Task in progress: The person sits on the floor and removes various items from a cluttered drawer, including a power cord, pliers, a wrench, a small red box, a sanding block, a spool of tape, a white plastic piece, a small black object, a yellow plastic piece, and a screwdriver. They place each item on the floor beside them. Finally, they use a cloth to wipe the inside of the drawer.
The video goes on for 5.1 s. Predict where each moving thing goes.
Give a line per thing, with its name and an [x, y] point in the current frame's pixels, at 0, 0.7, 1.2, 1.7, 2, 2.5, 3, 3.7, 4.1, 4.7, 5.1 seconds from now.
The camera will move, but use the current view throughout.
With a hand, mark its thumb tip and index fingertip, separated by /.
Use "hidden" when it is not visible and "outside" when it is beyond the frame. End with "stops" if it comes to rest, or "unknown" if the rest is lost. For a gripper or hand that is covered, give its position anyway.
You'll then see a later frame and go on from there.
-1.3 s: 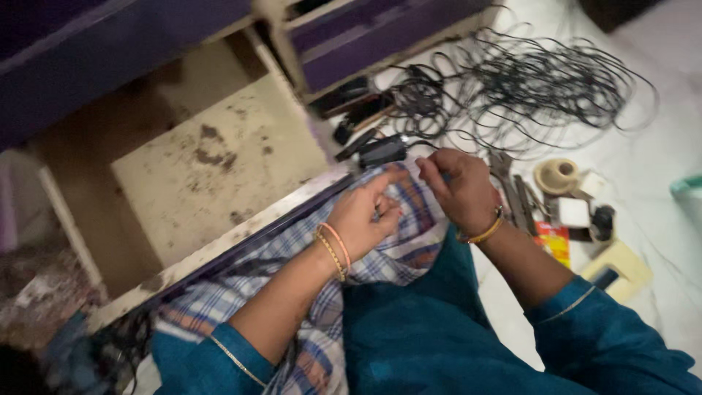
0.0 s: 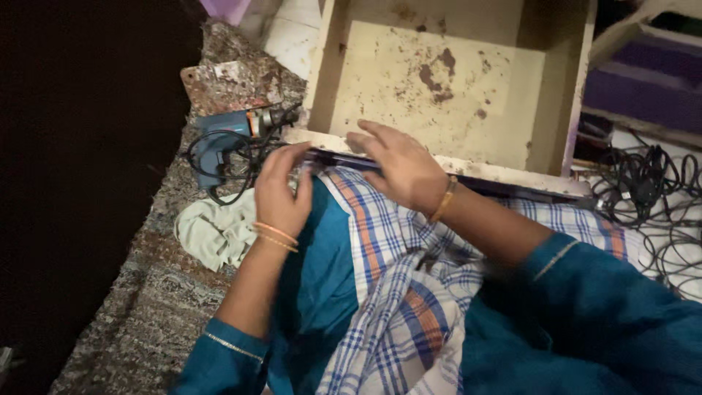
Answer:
pale green cloth: [216, 230] [250, 222] [256, 185] [323, 160] [398, 79] [327, 126] [336, 64] [329, 71] [369, 74] [373, 81] [379, 89]
left hand: [305, 170]/[306, 146] [276, 233]/[251, 215] [246, 171]/[235, 172] [308, 108]/[294, 85] [359, 180]/[344, 110] [281, 113]/[299, 89] [333, 82]/[301, 40] [329, 90]/[299, 46] [362, 104]/[339, 58] [365, 110]/[353, 67] [372, 120]/[364, 75]
right hand: [366, 178]/[352, 135] [356, 164]/[342, 131] [339, 183]/[321, 138] [335, 159]/[339, 67] [404, 92]/outside [376, 179]/[346, 117] [485, 184]/[486, 183] [468, 138]/[469, 139] [490, 171]/[494, 170] [449, 174]/[455, 167] [455, 183]/[453, 181]

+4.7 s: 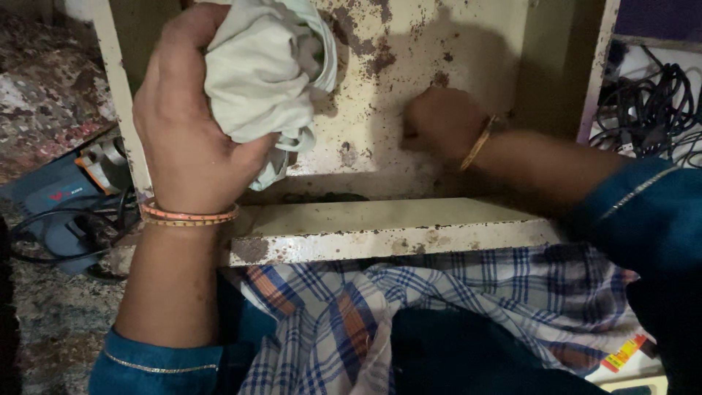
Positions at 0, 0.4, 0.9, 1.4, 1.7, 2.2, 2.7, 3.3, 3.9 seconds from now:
pale green cloth: [267, 77] [285, 88] [274, 78] [272, 81] [274, 84] [277, 85] [283, 85] [277, 82] [275, 82]
left hand: [270, 104]/[222, 30] [285, 117]/[250, 43] [275, 106]/[222, 24] [278, 110]/[224, 35] [279, 109]/[225, 30] [274, 120]/[232, 35] [280, 118]/[236, 35] [278, 112]/[226, 29] [276, 115]/[228, 30]
right hand: [406, 148]/[413, 136] [415, 166]/[412, 160] [388, 166]/[387, 152] [379, 154]/[375, 147] [374, 164]/[382, 150] [390, 155]/[394, 152] [423, 179]/[401, 176] [442, 183]/[435, 169] [458, 170]/[460, 161]

